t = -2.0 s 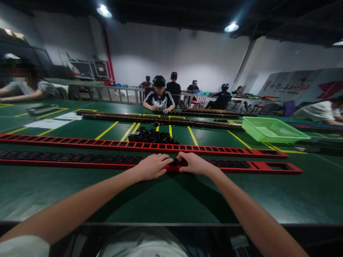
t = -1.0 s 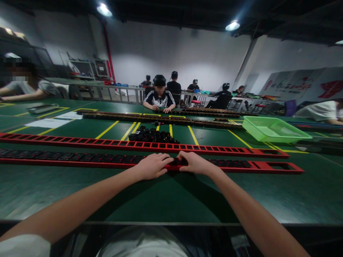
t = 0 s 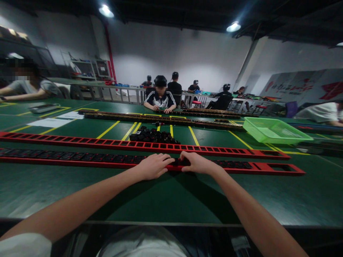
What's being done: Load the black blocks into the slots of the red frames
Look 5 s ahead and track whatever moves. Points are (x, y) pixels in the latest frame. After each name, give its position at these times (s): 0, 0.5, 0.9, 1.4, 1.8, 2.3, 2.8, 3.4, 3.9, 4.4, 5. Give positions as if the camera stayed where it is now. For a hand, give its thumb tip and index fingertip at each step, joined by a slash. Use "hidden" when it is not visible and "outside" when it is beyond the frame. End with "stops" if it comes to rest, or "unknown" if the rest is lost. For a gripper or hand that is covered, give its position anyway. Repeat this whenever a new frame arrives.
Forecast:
black plastic block: (177, 161) (177, 161) (177, 161) (177, 161) (177, 161) (180, 163) (181, 163) (184, 164) stops
left hand: (167, 170)/(174, 161) (167, 170)/(175, 160) (168, 170)/(176, 161) (168, 170)/(176, 160) (169, 170)/(178, 160) (177, 168)/(177, 162) (177, 169)/(176, 163) (178, 170)/(183, 160) stops
right hand: (182, 170)/(181, 162) (191, 172)/(189, 162) (184, 171)/(182, 161) (180, 170)/(177, 160) (190, 171)/(182, 160) stops

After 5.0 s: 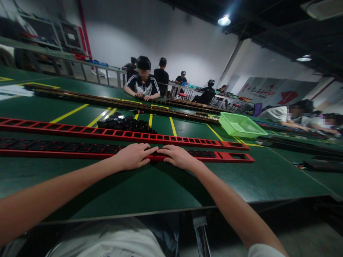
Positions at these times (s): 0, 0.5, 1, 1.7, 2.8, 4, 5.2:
right hand: (164, 160)/(157, 151) (164, 160)/(156, 151) (170, 159)/(163, 151) (170, 159)/(164, 152) (175, 154)/(173, 153) (180, 150)/(178, 152) (189, 152)/(188, 153)

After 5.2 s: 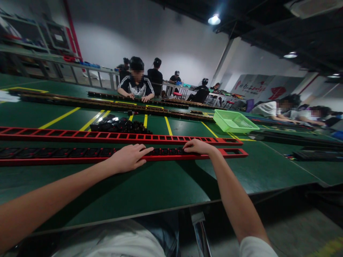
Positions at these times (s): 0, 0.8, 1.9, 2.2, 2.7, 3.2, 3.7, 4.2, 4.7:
right hand: (185, 150)/(184, 151) (187, 151)/(186, 151) (191, 151)/(188, 150) (193, 151)/(191, 150) (197, 151)/(194, 150) (197, 151)/(194, 150) (198, 151)/(196, 150) (201, 152)/(200, 150) (204, 151)/(201, 150)

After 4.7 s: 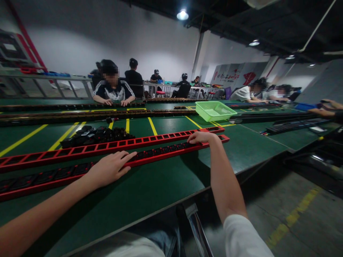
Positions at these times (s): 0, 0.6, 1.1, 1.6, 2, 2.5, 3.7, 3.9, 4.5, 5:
right hand: (190, 144)/(187, 143) (187, 143)/(188, 144) (184, 145)/(186, 146) (186, 145)/(187, 145) (182, 144)/(188, 146) (182, 145)/(187, 146) (176, 146)/(181, 146) (176, 146)/(180, 146) (172, 147)/(174, 148) (168, 147)/(175, 147)

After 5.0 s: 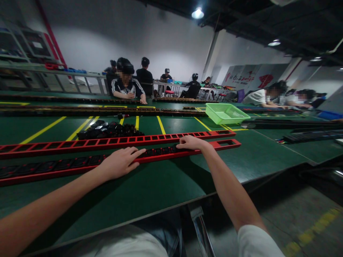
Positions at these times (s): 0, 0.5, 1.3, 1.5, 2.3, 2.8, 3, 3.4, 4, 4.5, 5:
right hand: (176, 147)/(182, 148) (177, 147)/(182, 148) (170, 147)/(171, 150) (170, 148)/(171, 150) (165, 150)/(163, 149) (166, 152)/(164, 151) (166, 152)/(162, 150) (166, 152)/(163, 151) (160, 154)/(154, 152) stops

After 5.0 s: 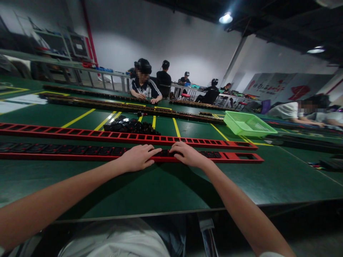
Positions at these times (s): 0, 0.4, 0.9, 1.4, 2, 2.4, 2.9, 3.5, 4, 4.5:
left hand: (154, 161)/(162, 150) (154, 161)/(161, 150) (154, 161)/(161, 150) (154, 161)/(163, 151) (154, 161)/(163, 151) (154, 161)/(163, 151) (154, 161)/(163, 151) (153, 160)/(155, 153) (154, 161)/(161, 150) (154, 161)/(162, 151)

